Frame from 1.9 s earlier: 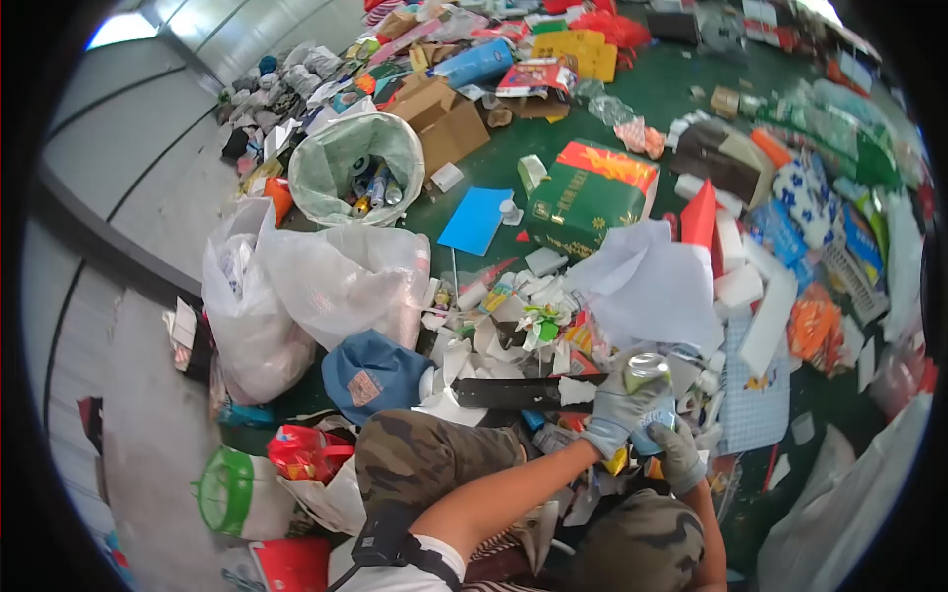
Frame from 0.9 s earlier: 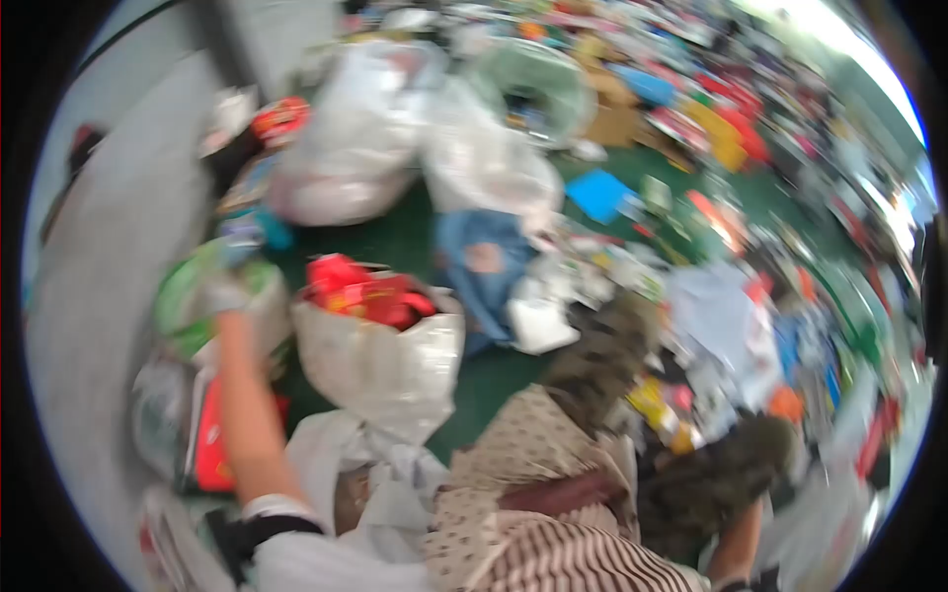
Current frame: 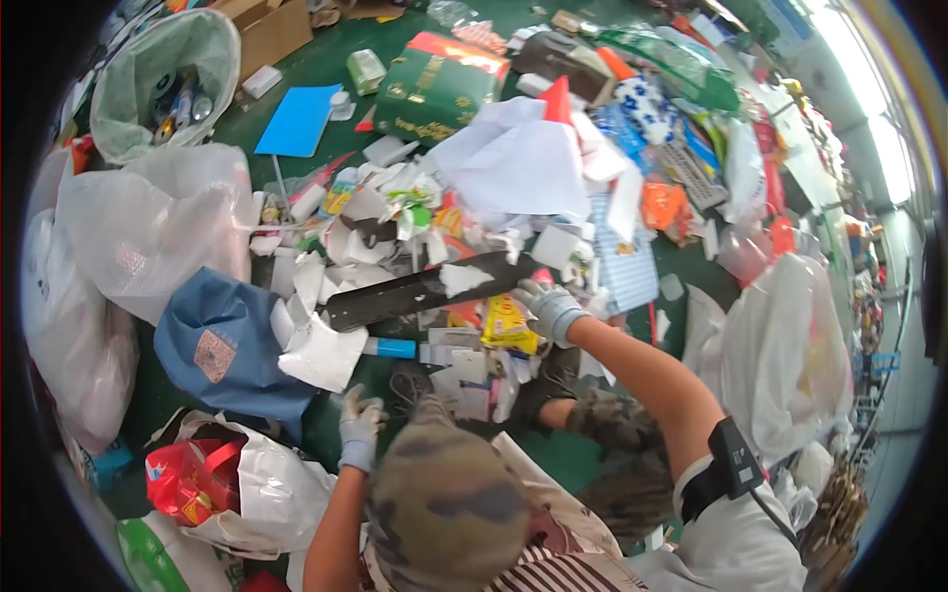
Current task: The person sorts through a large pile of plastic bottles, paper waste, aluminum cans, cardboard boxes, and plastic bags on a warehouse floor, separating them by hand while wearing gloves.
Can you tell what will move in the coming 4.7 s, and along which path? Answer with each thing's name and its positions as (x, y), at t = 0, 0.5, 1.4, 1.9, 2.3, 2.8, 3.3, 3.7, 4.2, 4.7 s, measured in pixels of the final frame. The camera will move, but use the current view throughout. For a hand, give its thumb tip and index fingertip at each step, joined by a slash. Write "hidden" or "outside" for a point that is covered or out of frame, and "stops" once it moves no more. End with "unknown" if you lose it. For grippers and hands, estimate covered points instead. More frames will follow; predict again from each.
long black plastic strip: (430, 290) (447, 264) (295, 360) (697, 379) (794, 364) (836, 353) (832, 373) stops
blue checked cardboard box: (625, 259) (625, 259) (625, 259) (625, 259) (625, 259) (625, 259) (625, 259) (629, 248) (699, 177) (578, 214)
left hand: (376, 403)/(358, 384) (395, 365)/(383, 350) (238, 491)/(212, 480) unknown
right hand: (536, 321)/(520, 290) (512, 281)/(509, 253) (489, 432)/(472, 409) unknown

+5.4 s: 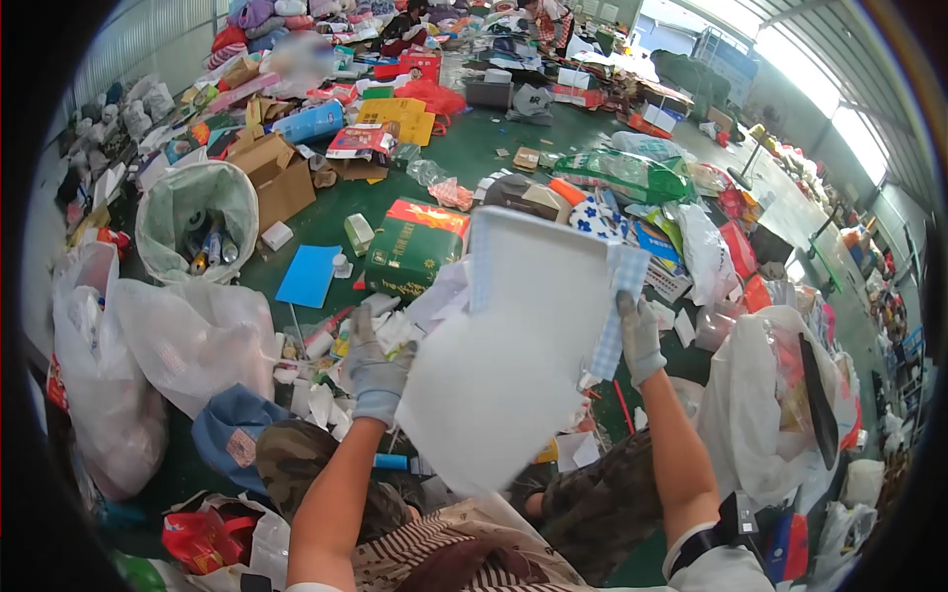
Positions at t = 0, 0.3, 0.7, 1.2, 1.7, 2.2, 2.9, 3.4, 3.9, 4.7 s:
blue checked cardboard box: (526, 329) (505, 366) (505, 385) (498, 378) (495, 380) (495, 254) (489, 326) (591, 345) hidden hidden
left hand: (407, 349)/(363, 307) (431, 312)/(411, 302) (401, 331)/(404, 334) (384, 314)/(399, 310) (436, 339)/(425, 333) (391, 304)/(364, 283) (424, 366)/(424, 335) (396, 325)/(381, 303) (345, 292)/(353, 274) (445, 389)/(431, 369)
right hand: (623, 293)/(614, 292) (619, 306)/(598, 304) (605, 315)/(588, 317) (602, 310)/(585, 314) (598, 297)/(638, 242) (637, 199)/(643, 197) (574, 340)/(565, 326) (624, 335)/(621, 316) (477, 124)/(482, 100) (551, 418)/(581, 419)

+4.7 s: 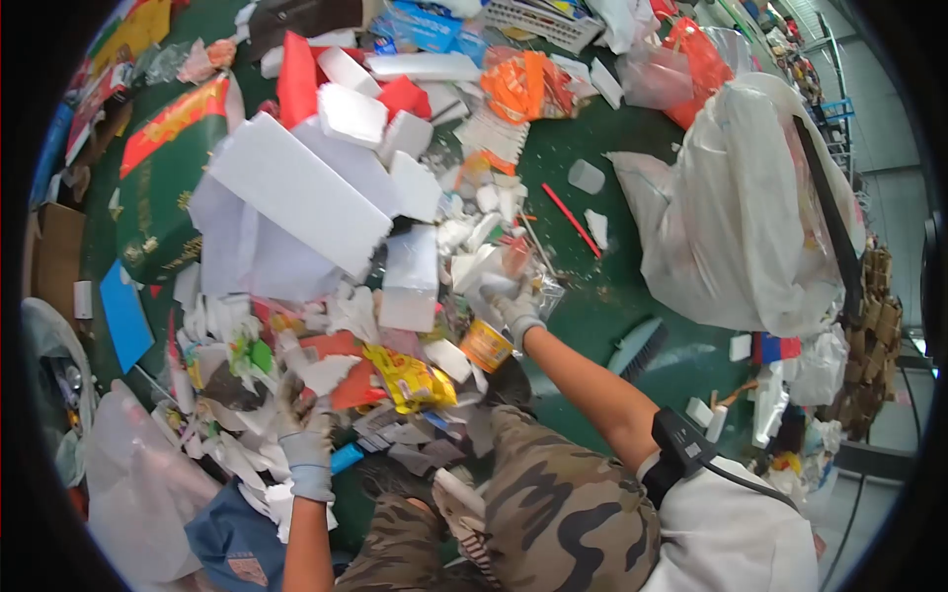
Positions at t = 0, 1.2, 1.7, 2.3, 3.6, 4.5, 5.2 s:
large white paper sheet: (274, 244) (129, 388) (200, 407) (251, 495) (259, 495) (264, 484) (252, 477)
large white paper sheet: (225, 244) (333, 274) (187, 408) (271, 480) (290, 501) (309, 510) (266, 511)
white paper with black writing: hidden (239, 310) hidden hidden (208, 391) (317, 399) (237, 459)
flat orange-red packet: (341, 370) (341, 370) (341, 370) (341, 370) (341, 370) hidden (236, 406)
left hand: (320, 398)/(284, 373) (157, 447)/(153, 449) (228, 466)/(224, 440) (236, 498)/(235, 496) (252, 497)/(245, 488) (280, 487)/(268, 479) (278, 495)/(230, 468)
right hand: (485, 295)/(525, 271) (329, 230)/(302, 215) (224, 368)/(215, 348) (224, 347)/(201, 339) (214, 382)/(188, 342) (319, 388)/(318, 370) (239, 467)/(228, 463)

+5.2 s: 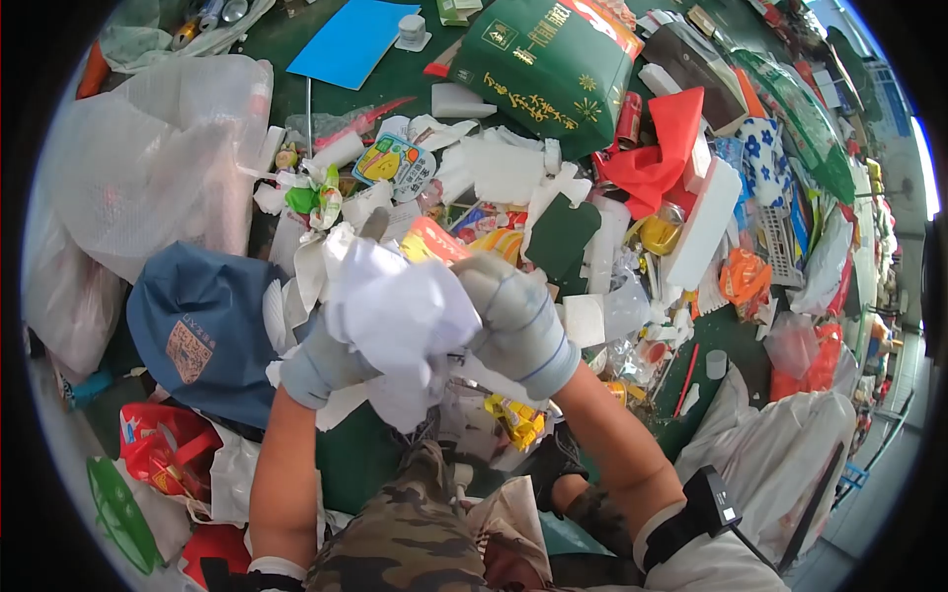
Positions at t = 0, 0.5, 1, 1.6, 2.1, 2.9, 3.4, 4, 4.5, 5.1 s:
large white paper sheet: (388, 318) (374, 371) (330, 344) (332, 345) (333, 347) (347, 351) (421, 359) (428, 350) (428, 355) (345, 301)
large white paper sheet: (407, 377) (409, 424) (366, 373) (365, 375) (364, 376) (379, 377) hidden hidden hidden hidden
yellow snack wrapper: (517, 419) (517, 419) (517, 419) (517, 419) (546, 415) (590, 408) (385, 399) (377, 371) (397, 381) (396, 394)
light green card: hidden hidden hidden hidden (533, 367) (533, 367) (533, 367) (533, 367) (567, 325) (407, 327)
left hand: (400, 363)/(389, 289) (367, 358)/(353, 322) (306, 322)/(293, 311) (307, 320)/(297, 312) (306, 321)/(295, 310) (323, 329)/(305, 314) (369, 347)/(378, 339) (361, 331)/(349, 317) (382, 341)/(364, 320) (387, 346)/(379, 332)
right hand: (460, 316)/(463, 303) (433, 344)/(417, 308) (550, 209)/(553, 193) (520, 382)/(543, 361) (476, 433)/(481, 410) (624, 379)/(625, 362) (381, 353)/(405, 320) (553, 360)/(586, 325) (590, 344)/(604, 318) (428, 347)/(447, 309)

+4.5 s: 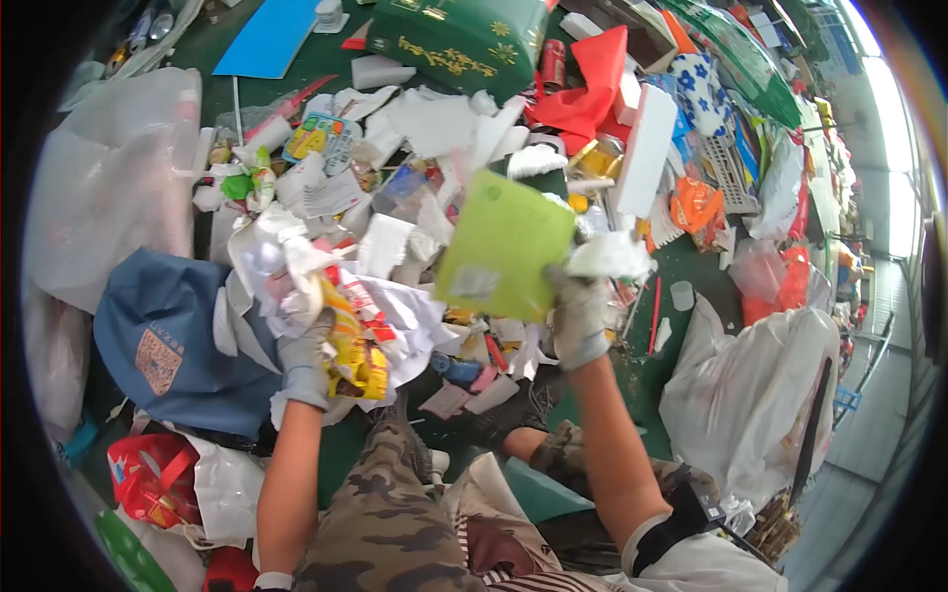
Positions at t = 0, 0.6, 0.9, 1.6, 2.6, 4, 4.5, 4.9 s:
large white paper sheet: (378, 318) (290, 280) (260, 263) (337, 270) (357, 277) hidden (406, 302) (413, 307)
yellow snack wrapper: (353, 352) (360, 366) (356, 347) (320, 329) (332, 337) hidden hidden hidden
light green card: (504, 249) (353, 293) (337, 277) (277, 266) (289, 274) hidden (343, 268) (343, 263)
dark blue card: hidden hidden hidden hidden hidden (315, 178) (259, 237) (268, 232)
crinkled clear pink plastic packaging: hidden (508, 285) (508, 285) (508, 285) (522, 268) (368, 335) (356, 382) (378, 339)
left hand: (330, 311)/(310, 294) (337, 318)/(328, 307) (303, 292)/(290, 280) (259, 289)/(246, 287) (277, 299)/(260, 293) (313, 307)/(302, 286) (305, 303)/(315, 291) (309, 293)/(320, 289)
right hand: (538, 274)/(548, 247) (377, 310)/(390, 270) (423, 298)/(433, 265) (554, 298)/(561, 290) (563, 263)/(554, 271) (367, 292)/(374, 265) (323, 319)/(323, 289) (584, 279)/(600, 265)

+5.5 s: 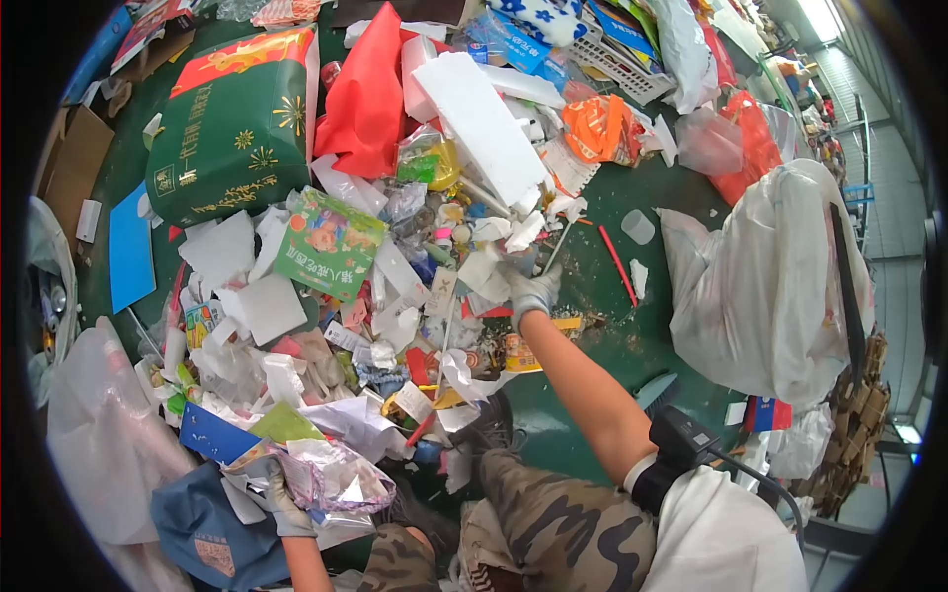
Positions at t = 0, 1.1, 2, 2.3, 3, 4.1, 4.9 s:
light green card: (284, 425) hidden (295, 420) (291, 421) (283, 428) hidden (569, 516)
dark blue card: (218, 434) (217, 422) (222, 433) (224, 432) (220, 437) hidden (496, 552)
crinkled clear pink plastic packaging: (338, 481) hidden (370, 486) (364, 491) (362, 496) outside outside
gray-blue card with silver wrapper: hidden (307, 470) (312, 461) (311, 458) (303, 462) hidden (529, 566)
thin white stick: (483, 197) (276, 370) (292, 345) hidden hidden hidden hidden
green and red gift box: (234, 127) (234, 127) (234, 127) (234, 127) (291, 101) (435, 477) hidden
left hand: (270, 462)/(281, 449) (281, 458)/(280, 451) (293, 469)/(289, 459) stops
right hand: (501, 269)/(558, 259) (311, 443)/(306, 429) (322, 393)/(324, 379) (225, 256)/(172, 231) (265, 98)/(276, 101) (539, 547)/(529, 530) (634, 524)/(621, 485)

